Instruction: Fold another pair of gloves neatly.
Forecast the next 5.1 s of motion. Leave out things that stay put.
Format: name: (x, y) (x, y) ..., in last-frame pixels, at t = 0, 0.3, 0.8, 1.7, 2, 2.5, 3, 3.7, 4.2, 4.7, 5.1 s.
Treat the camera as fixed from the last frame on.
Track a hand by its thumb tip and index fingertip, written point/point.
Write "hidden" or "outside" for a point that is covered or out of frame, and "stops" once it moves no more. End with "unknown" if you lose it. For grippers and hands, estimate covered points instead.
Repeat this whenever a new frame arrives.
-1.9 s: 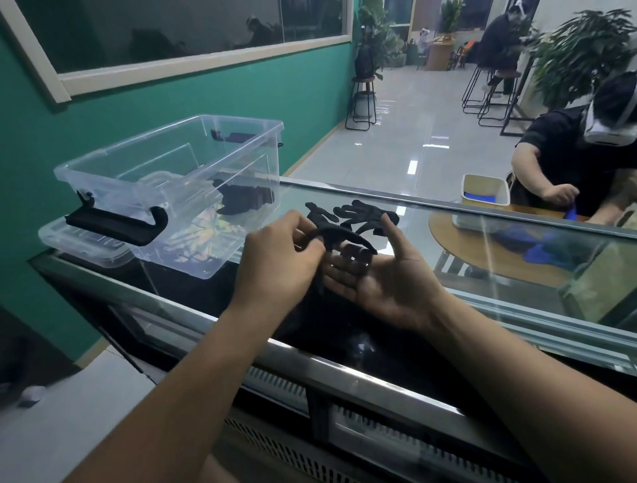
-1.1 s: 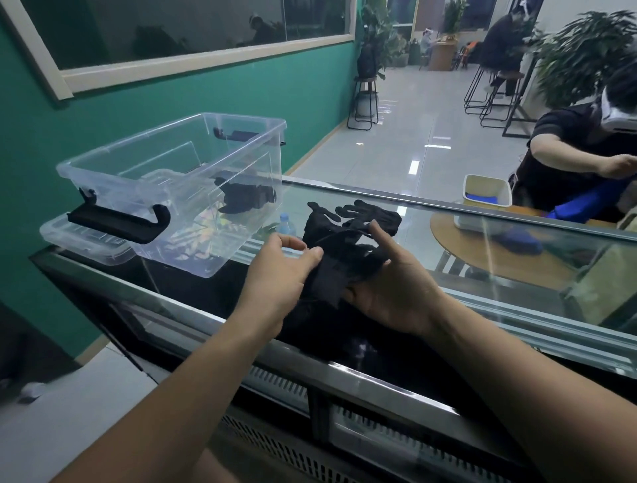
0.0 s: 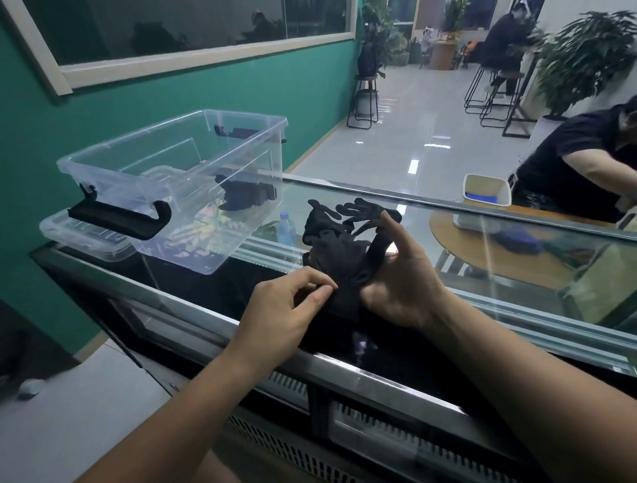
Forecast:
pair of black gloves: (342, 273) (340, 281) (338, 286) (341, 283) (346, 287) (347, 299) (345, 298) (340, 293) (339, 296) (337, 292) (334, 287)
left hand: (328, 290)/(333, 288) (326, 307)/(329, 310) (336, 337)/(330, 323) (344, 321)/(344, 308) (345, 329)/(343, 290) (352, 330)/(347, 279) (354, 325)/(344, 279) (340, 346)/(337, 326) (339, 327)/(335, 309) (331, 298)/(314, 290) (338, 306)/(332, 299)
right hand: (371, 215)/(323, 241) (368, 219)/(322, 250) (365, 223)/(322, 255) (375, 221)/(330, 252) (380, 217)/(344, 247) (368, 256)/(376, 223) (378, 294)/(366, 258) (351, 338)/(345, 320) (354, 313)/(351, 306) (353, 306)/(355, 283) (351, 302)/(346, 302)

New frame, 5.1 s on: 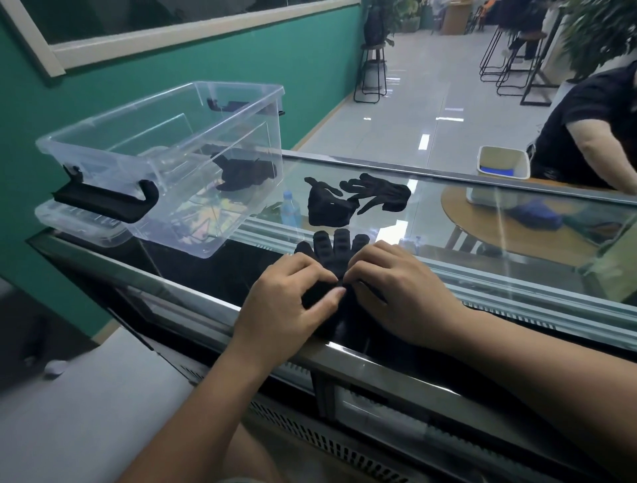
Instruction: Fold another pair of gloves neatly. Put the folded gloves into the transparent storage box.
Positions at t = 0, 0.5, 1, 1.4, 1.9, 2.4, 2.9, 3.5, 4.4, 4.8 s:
pair of black gloves: (335, 269) (340, 278) (343, 280) (343, 286) (337, 279) (340, 283) (341, 284) (318, 219) (228, 157) (231, 184)
left hand: (340, 289)/(334, 282) (328, 278)/(323, 284) (327, 267)/(318, 275) (340, 296)/(337, 277) (330, 277)/(326, 267) (317, 270)/(317, 267) (321, 298)/(322, 267) (284, 215)/(289, 195) (195, 132)/(200, 115) (204, 88)/(209, 84)
right hand: (355, 284)/(349, 284) (349, 280)/(346, 265) (358, 272)/(365, 259) (363, 274)/(354, 276) (348, 278)/(349, 265) (365, 273)/(369, 265) (356, 291)/(346, 262) (313, 215)/(308, 199) (207, 119)/(213, 113) (224, 88)/(223, 96)

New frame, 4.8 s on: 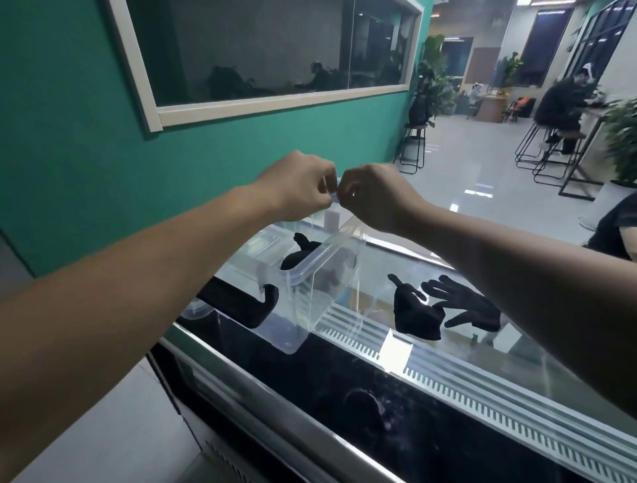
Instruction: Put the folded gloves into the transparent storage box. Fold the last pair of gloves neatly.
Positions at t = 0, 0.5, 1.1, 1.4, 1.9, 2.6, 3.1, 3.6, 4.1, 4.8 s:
black knit glove: (416, 313) (416, 313) (421, 313) (415, 310) (404, 315) (407, 333) (424, 350) (437, 363) (445, 388) (458, 426)
black knit glove: (468, 304) (468, 304) (468, 304) (468, 304) (468, 304) (468, 304) (464, 302) (470, 309) (472, 311) (471, 339)
left hand: (326, 194)/(330, 190) (424, 254)/(429, 245) (415, 337)/(417, 316) (404, 328)/(401, 316) (387, 317)/(384, 309) (384, 323)/(389, 312) (383, 327)/(384, 305) (437, 358)/(438, 346) (446, 361)/(444, 346) (469, 346)/(472, 335)
right hand: (344, 196)/(340, 202) (447, 277)/(444, 278) (471, 343)/(468, 315) (465, 344)/(461, 315) (437, 366)/(422, 346) (457, 347)/(447, 334) (483, 332)/(486, 312) (501, 322)/(500, 328) (504, 313)/(488, 316) (465, 318)/(440, 338)

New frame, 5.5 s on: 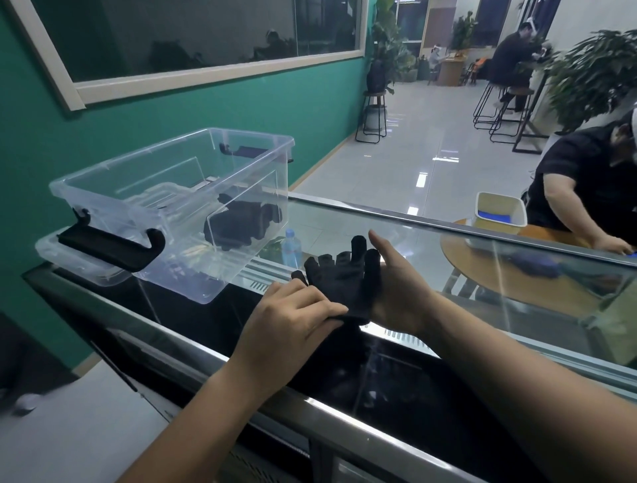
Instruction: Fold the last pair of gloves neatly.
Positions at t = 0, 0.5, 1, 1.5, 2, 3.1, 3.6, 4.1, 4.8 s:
black knit glove: (343, 337) hidden hidden hidden hidden (335, 310) (338, 312) (335, 308) (327, 302)
black knit glove: (343, 283) (338, 288) (334, 291) (333, 298) (334, 298) (335, 300) (339, 305) (336, 303) (327, 298)
left hand: (339, 317)/(341, 308) (328, 333)/(341, 327) (346, 338)/(348, 336) (296, 268)/(299, 239) (296, 269)/(292, 257) (344, 307)/(340, 277) (354, 289)/(344, 263) (337, 287)/(333, 268) (333, 338)/(328, 332)
right hand: (361, 230)/(336, 257) (363, 232)/(323, 270) (355, 238)/(321, 272) (357, 238)/(323, 262) (358, 237)/(325, 264) (353, 279)/(364, 234) (366, 281)/(366, 245) (364, 285)/(354, 265) (339, 346)/(339, 322)

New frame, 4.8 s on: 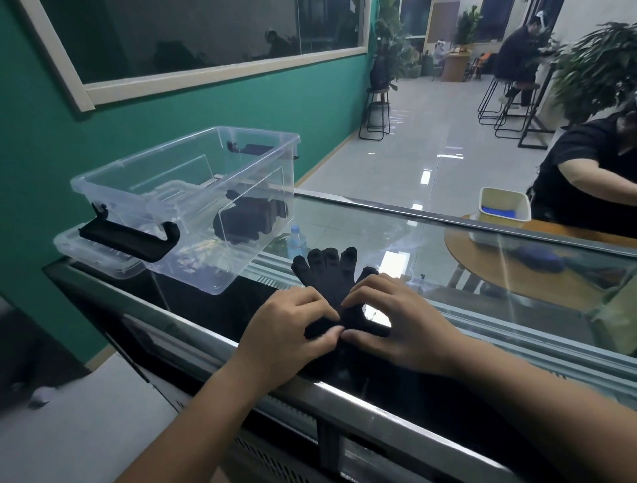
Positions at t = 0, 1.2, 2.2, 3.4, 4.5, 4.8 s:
black knit glove: (333, 290) (333, 285) (336, 296) (336, 299) (329, 306) (327, 295)
black knit glove: (333, 286) (334, 283) (337, 294) (338, 298) (331, 304) (329, 293)
left hand: (339, 325)/(334, 320) (331, 297)/(315, 278) (330, 303)/(331, 295) (327, 302)/(330, 288) (308, 316)/(320, 288) (308, 297)/(319, 275)
right hand: (344, 332)/(345, 310) (347, 301)/(354, 279) (352, 304)/(346, 293) (350, 299)/(348, 290) (347, 317)/(334, 292) (338, 301)/(328, 281)

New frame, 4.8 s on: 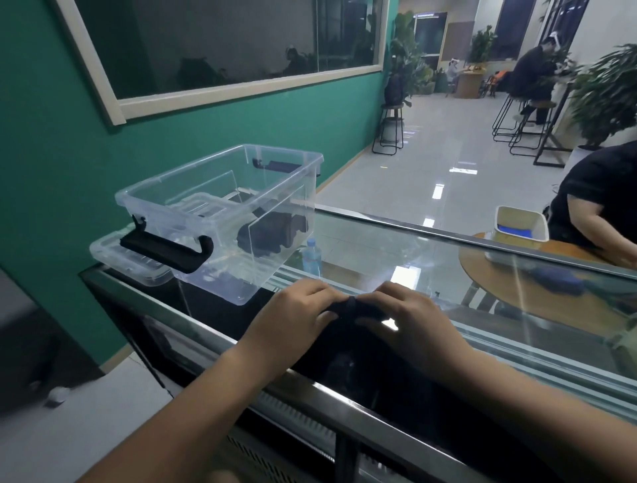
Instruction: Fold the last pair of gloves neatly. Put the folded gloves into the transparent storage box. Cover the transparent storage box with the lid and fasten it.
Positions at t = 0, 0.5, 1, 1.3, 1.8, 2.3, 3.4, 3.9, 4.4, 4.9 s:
black knit glove: (349, 312) (247, 158) (202, 181) (267, 219) stops
black knit glove: (351, 310) (248, 156) (203, 180) (269, 218) stops
transparent storage box with black latches: (227, 219) (227, 219) (227, 219) (227, 219) (223, 221) (256, 224) (299, 217) stops
transparent lid with black handle: (166, 239) (166, 239) (166, 239) (166, 239) (166, 239) (166, 239) (163, 230) (138, 254) (148, 264) (134, 264)
left hand: (331, 313)/(343, 292) (253, 173)/(258, 152) (210, 193)/(222, 182) (209, 189)/(216, 181) (165, 176)/(163, 171) (181, 185)/(194, 177) (167, 278)/(162, 272) (154, 303)/(145, 298) (98, 297)/(81, 307) (66, 307)/(70, 298)
right hand: (360, 319)/(352, 298) (281, 178)/(276, 164) (236, 187)/(235, 180) (225, 191)/(239, 186) (257, 177)/(265, 167) (307, 186)/(318, 165) (168, 175)/(179, 165) (122, 254)/(125, 264) (154, 252)/(144, 248) (170, 247)/(168, 252)

